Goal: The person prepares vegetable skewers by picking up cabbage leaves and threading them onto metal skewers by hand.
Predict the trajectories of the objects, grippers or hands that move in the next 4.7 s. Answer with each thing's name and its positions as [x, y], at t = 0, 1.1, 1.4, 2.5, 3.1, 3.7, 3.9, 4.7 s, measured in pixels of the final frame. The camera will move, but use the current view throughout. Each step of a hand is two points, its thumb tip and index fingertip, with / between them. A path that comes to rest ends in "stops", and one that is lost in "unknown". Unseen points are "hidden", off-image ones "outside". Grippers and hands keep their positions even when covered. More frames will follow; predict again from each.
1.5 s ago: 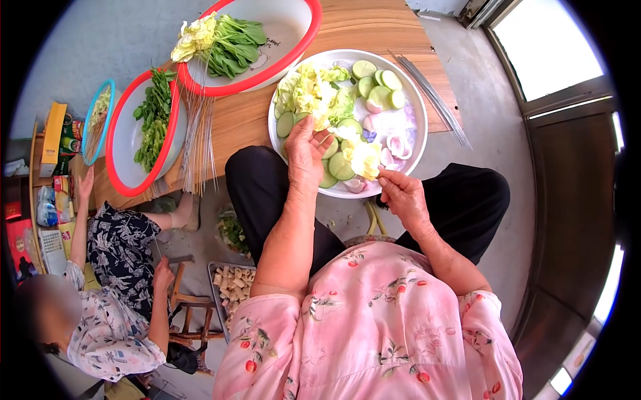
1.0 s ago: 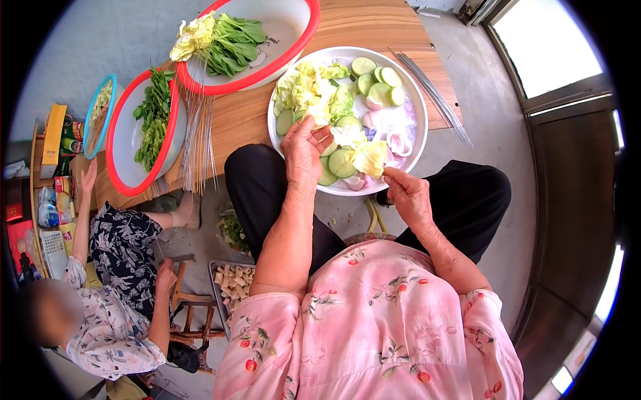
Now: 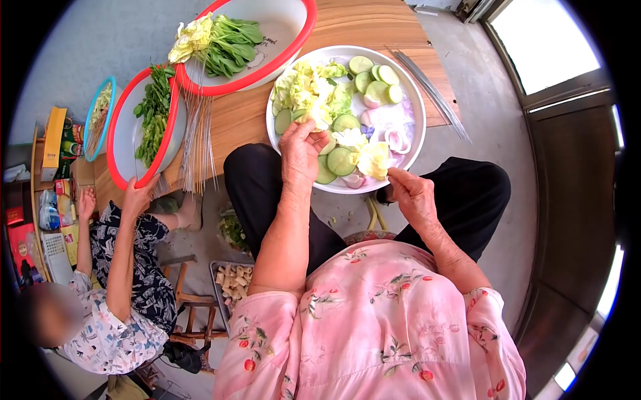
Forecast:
metal skewer with pale cabbage leaves: [373, 158] [376, 157] [375, 156] [371, 154] [370, 158] [369, 159] [369, 158] [355, 150]
small yellow cabbage leaf: [319, 117] [322, 119] [320, 117] [325, 125] [325, 129] [327, 130] [328, 129] [327, 118]
right hand: [392, 180]/[391, 171] [402, 177]/[399, 169] [399, 178]/[396, 168] [392, 176]/[391, 166] [395, 177]/[394, 170] [391, 178]/[389, 173] [392, 177]/[388, 172] [372, 170]/[367, 166]

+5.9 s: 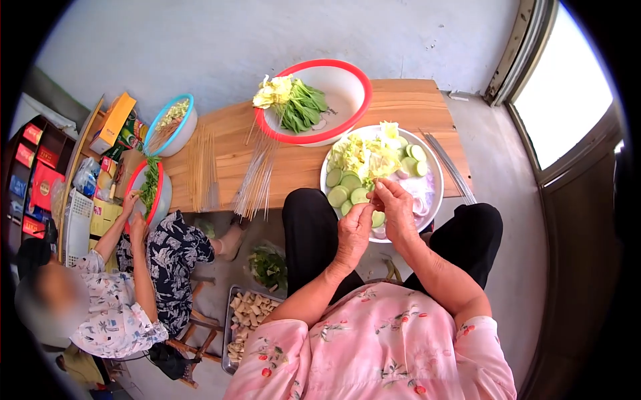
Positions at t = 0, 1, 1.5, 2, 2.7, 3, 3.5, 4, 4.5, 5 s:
metal skewer with pale cabbage leaves: [381, 166] [270, 91] hidden hidden hidden hidden hidden hidden hidden hidden
thin metal skewer: hidden hidden hidden hidden hidden hidden [412, 128] [424, 124] [443, 122] [443, 121]
left hand: [370, 207]/[373, 207] [265, 111]/[268, 114] [294, 124]/[292, 122] [370, 140]/[370, 141] [354, 121]/[354, 121] [362, 113]/[363, 115] [372, 110]/[373, 117] [370, 111]/[377, 119] [383, 154]/[374, 156] [382, 168]/[375, 163]
right hand: [379, 185]/[375, 181] [383, 195]/[377, 194] [416, 174]/[411, 175] [449, 154]/[451, 154] [448, 157]/[447, 156] [450, 152]/[450, 153] [405, 128]/[401, 124] [406, 112]/[396, 121] [425, 103]/[416, 110] [424, 102]/[416, 108]

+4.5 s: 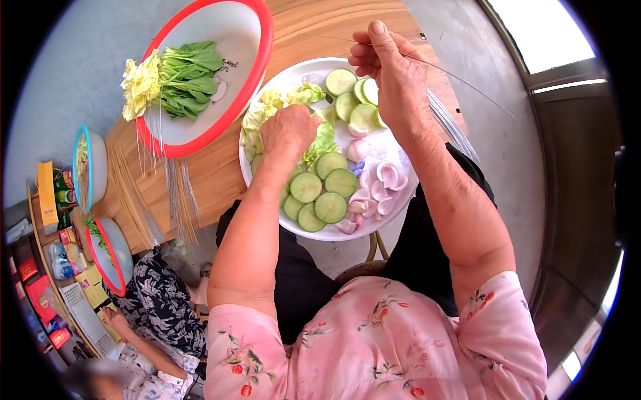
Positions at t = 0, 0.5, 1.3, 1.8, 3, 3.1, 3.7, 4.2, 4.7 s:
thin metal skewer: [421, 61] [420, 58] [390, 49] [381, 53] [353, 70] [349, 74] [355, 76] [356, 75] [352, 110]
large green cabbage leaf: [322, 140] [327, 134] [267, 71] [241, 73] [250, 71] [249, 72] [256, 72] stops
left hand: [317, 117]/[305, 121] [322, 134]/[311, 129] [242, 65]/[249, 53] [222, 67]/[227, 57] [228, 66]/[240, 58] stops
right hand: [376, 25]/[359, 41] [372, 25]/[358, 38] [360, 21]/[344, 34] [324, 56]/[328, 73] [305, 93]/[318, 110] [306, 96]/[319, 112] [313, 86]/[321, 105] [310, 96]/[324, 112] [320, 110]/[330, 126]

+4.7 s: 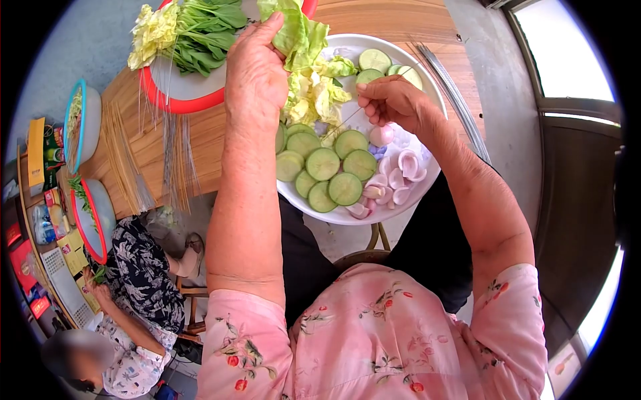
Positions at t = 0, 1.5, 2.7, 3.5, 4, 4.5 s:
thin metal skewer: [391, 92] [401, 94] [427, 51] [429, 62] [429, 67] [422, 88]
large green cabbage leaf: [297, 33] [297, 33] [332, 32] [320, 39] [332, 39] [332, 40]
small pale cabbage piece: [330, 135] [321, 129] [308, 2] [296, 17] [306, 6] [308, 5]
left hand: [276, 16]/[282, 15] [279, 17]/[287, 15] [289, 15]/[305, 6] [272, 11]/[292, 12] [319, 17]/[313, 10] [319, 23]/[311, 7]
right hand: [357, 85]/[364, 103] [373, 86]/[370, 105] [407, 24]/[382, 30] [401, 29]/[377, 44] [381, 37]/[379, 40] [362, 49]/[372, 45]

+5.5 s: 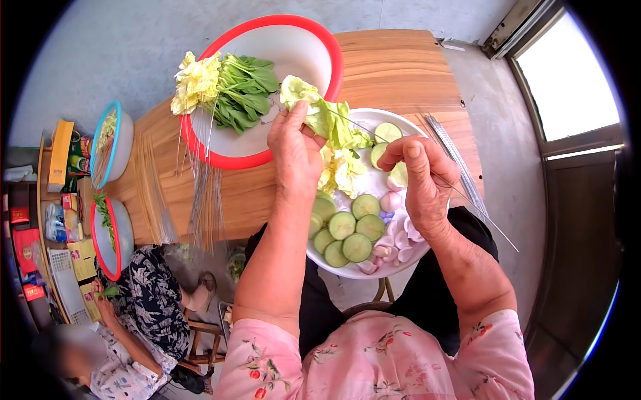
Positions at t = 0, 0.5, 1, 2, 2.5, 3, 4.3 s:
thin metal skewer: [426, 168] [425, 161] [431, 156] [425, 180] [453, 142] [439, 153] [466, 134]
large green cabbage leaf: [330, 120] [313, 111] [316, 109] [366, 136] [382, 106] [349, 109] [294, 99]
small pale cabbage piece: [298, 94] [287, 90] [290, 93] [360, 108] [395, 119] [380, 125] [335, 110]
left hand: [303, 103]/[305, 96] [294, 99]/[291, 91] [298, 99]/[304, 93] [362, 143]/[362, 135] [354, 113]/[346, 115] [369, 121]/[368, 112] [318, 104]/[310, 94]
right hand: [406, 144]/[392, 153] [407, 133]/[387, 146] [409, 128]/[392, 141] [383, 139]/[386, 120] [405, 116]/[399, 115] [389, 123]/[383, 124] [459, 100]/[425, 113]

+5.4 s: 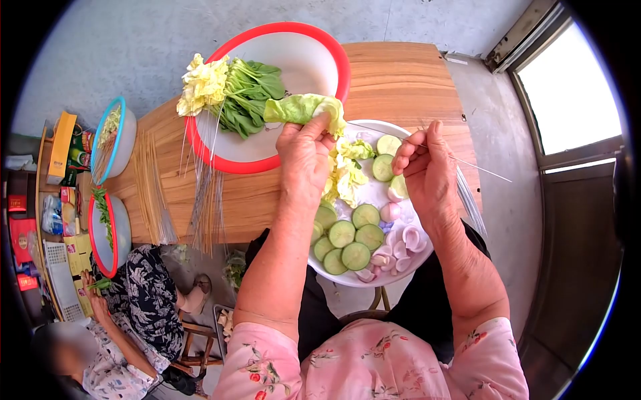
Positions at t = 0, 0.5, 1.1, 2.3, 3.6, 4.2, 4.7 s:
large green cabbage leaf: [301, 109] [303, 108] [302, 109] [310, 112] [330, 113] [332, 119] [338, 123]
small pale cabbage piece: [334, 120] [335, 120] [339, 120] [350, 120] [364, 124] [361, 129] [367, 132]
left hand: [326, 113]/[316, 101] [329, 113]/[319, 101] [326, 115]/[317, 102] [334, 118]/[328, 106] [324, 116]/[341, 112] [319, 117]/[334, 114] [323, 117]/[339, 111]
right hand: [440, 124]/[415, 143] [441, 125]/[416, 143] [439, 125]/[417, 143] [433, 130]/[407, 143] [426, 127]/[402, 141] stops

